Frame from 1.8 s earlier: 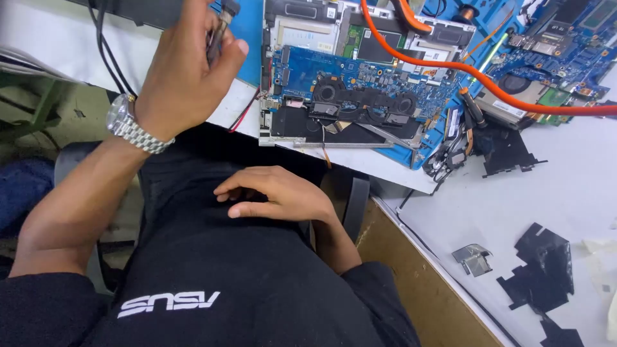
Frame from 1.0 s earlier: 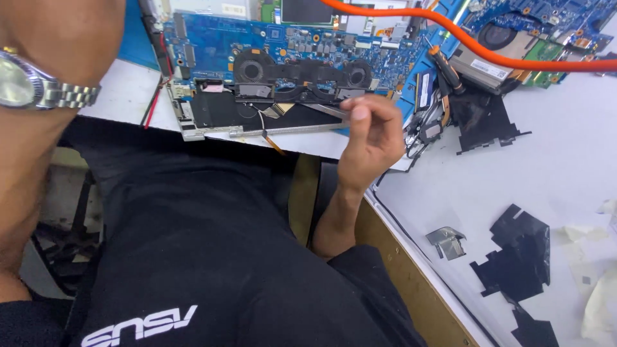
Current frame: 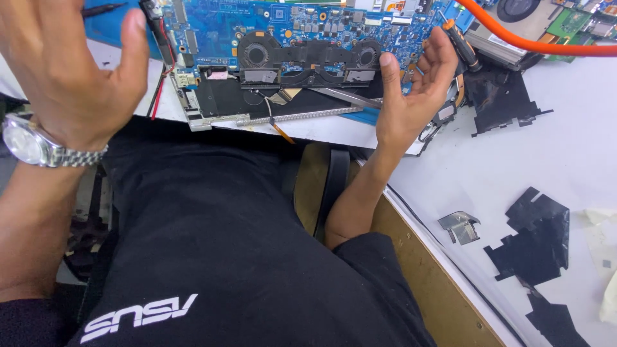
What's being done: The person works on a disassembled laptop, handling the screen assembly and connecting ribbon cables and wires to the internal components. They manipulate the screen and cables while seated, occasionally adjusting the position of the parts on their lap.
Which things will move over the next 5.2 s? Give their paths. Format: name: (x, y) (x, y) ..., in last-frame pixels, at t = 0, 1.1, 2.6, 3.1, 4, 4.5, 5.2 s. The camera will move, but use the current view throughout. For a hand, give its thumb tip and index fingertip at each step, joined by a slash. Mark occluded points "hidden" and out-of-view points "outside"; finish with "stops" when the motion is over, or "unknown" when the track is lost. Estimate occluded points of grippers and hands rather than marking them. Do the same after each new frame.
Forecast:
display cable with gold connector tab: (278, 98) (278, 98) hidden hidden (181, 147) (123, 224) (151, 218)
left hand: (133, 7)/outside (268, 265)/(206, 275) (191, 68)/(168, 63) (185, 69)/(173, 68) (194, 81)/(174, 74) (162, 205)/(174, 166) (144, 205)/(154, 198)
right hand: (389, 54)/(436, 33) (304, 74)/(331, 32) (212, 55)/(216, 54) (212, 62)/(226, 61) (191, 142)/(210, 135) (124, 208)/(152, 203) (141, 243)/(143, 231)

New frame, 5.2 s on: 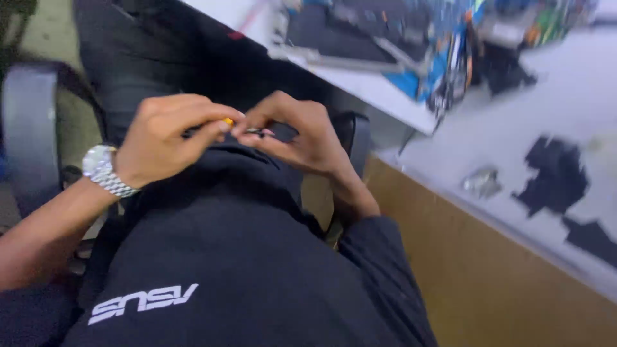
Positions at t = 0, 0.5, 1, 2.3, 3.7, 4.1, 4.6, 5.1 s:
display cable with gold connector tab: (243, 128) (233, 153) (224, 160) (222, 145) (270, 133) (209, 96) (174, 97) (167, 97)
silver laptop screen lid with hinges: hidden hidden hidden hidden hidden hidden (284, 79) (317, 99)
left hand: (228, 122)/(238, 118) (209, 148)/(218, 143) (211, 152)/(203, 143) (226, 144)/(231, 141) (268, 141)/(266, 143) (201, 87)/(229, 84) (170, 70)/(179, 90) unknown
right hand: (241, 141)/(244, 130) (245, 160)/(249, 148) (271, 152)/(265, 154) unknown

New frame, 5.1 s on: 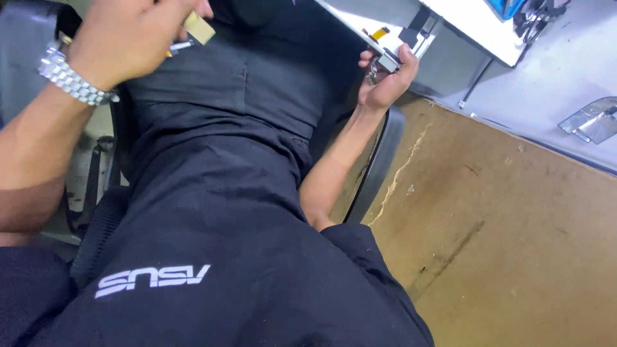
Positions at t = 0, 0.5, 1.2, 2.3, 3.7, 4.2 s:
display cable with gold connector tab: (210, 14) (202, 21) (215, 34) (194, 59) (233, 44) (248, 37)
silver laptop screen lid with hinges: (381, 17) (354, 23) (346, 33) (299, 22) (300, 38) (285, 31)
right hand: (405, 47)/(389, 37) (422, 67)/(408, 69) (428, 83)/(406, 83) (394, 39)/(372, 43) (347, 33)/(356, 45) (290, 34)/(288, 32)

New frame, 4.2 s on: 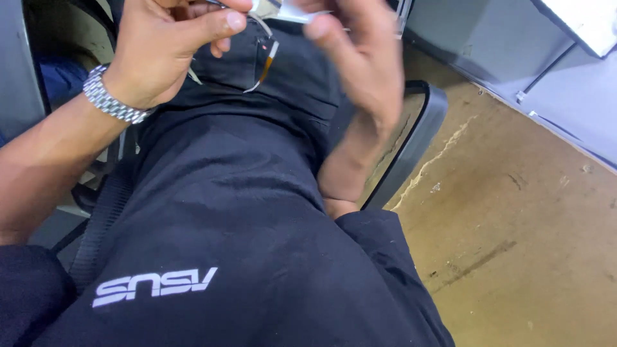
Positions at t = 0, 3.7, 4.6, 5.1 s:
display cable with gold connector tab: (262, 13) (299, 62) (299, 108) (305, 156)
silver laptop screen lid with hinges: (308, 10) (267, 123) (365, 137) (365, 158)
left hand: (245, 19)/(242, 7) (210, 43)/(251, 36) (232, 93)/(231, 75) (245, 160)/(261, 125)
right hand: (314, 16)/(311, 11) (292, 63)/(328, 43) (318, 99)/(346, 100) (313, 144)/(337, 146)

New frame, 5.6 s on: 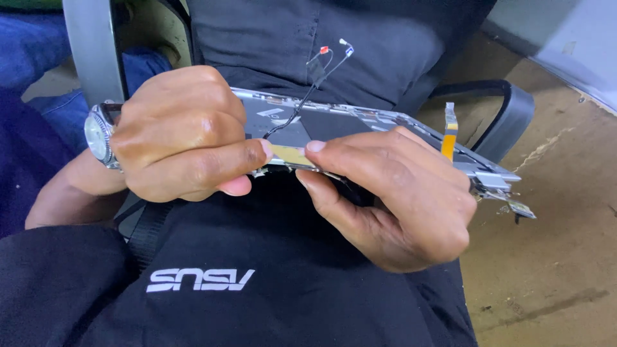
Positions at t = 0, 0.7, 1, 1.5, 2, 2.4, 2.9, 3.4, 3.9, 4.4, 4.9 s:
display cable with gold connector tab: (294, 160) (289, 163) (287, 163) (318, 155) (360, 168) (325, 164) (322, 164) (355, 157) (566, 120) (483, 107) (342, 88)
silver laptop screen lid with hinges: (333, 130) (313, 121) (311, 119) (301, 115) (289, 122) (284, 121) (291, 120) (298, 120) (285, 70) (266, 36) (271, 36)
left hand: (247, 182)/(266, 148) (254, 164)/(264, 133) (254, 165)/(266, 132) (260, 164)/(266, 140) (242, 167)/(262, 136) (239, 160)/(261, 127) (246, 152)/(260, 122) (246, 135)/(257, 108) (193, 150)/(201, 91) (228, 128)/(223, 89) (249, 133)/(233, 88)
right hand: (303, 160)/(320, 152) (292, 157)/(310, 148) (291, 158)/(307, 150) (301, 150)/(324, 144) (357, 166)/(378, 152) (313, 155)/(330, 149) (312, 163)/(326, 147) (352, 145)/(381, 147) (600, 145)/outside (465, 106)/(513, 103) (332, 75)/(348, 98)

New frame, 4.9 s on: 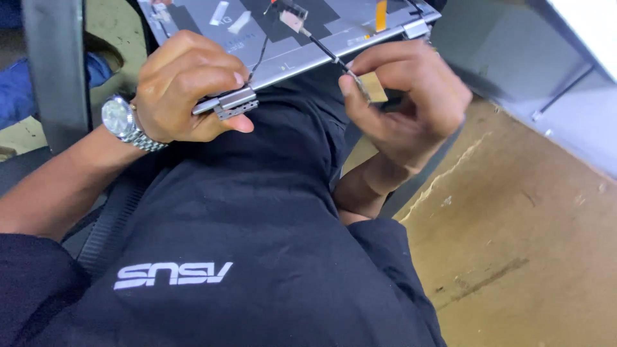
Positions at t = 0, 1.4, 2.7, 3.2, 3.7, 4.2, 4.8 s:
display cable with gold connector tab: (355, 79) (329, 98) outside outside outside (379, 67) (276, 159)
silver laptop screen lid with hinges: (280, 29) (223, 99) (206, 49) (193, 47) (179, 22) (175, 13) (162, 22)
left hand: (251, 125)/(237, 78) (136, 66)/(146, 43) (9, 105)/outside (16, 29)/(67, 94) outside/(61, 103) outside/(52, 51) outside/(87, 22)
right hand: (345, 66)/(360, 88) (357, 90)/(353, 86) outside outside outside (262, 46)/(301, 28) (214, 115)/(230, 100)

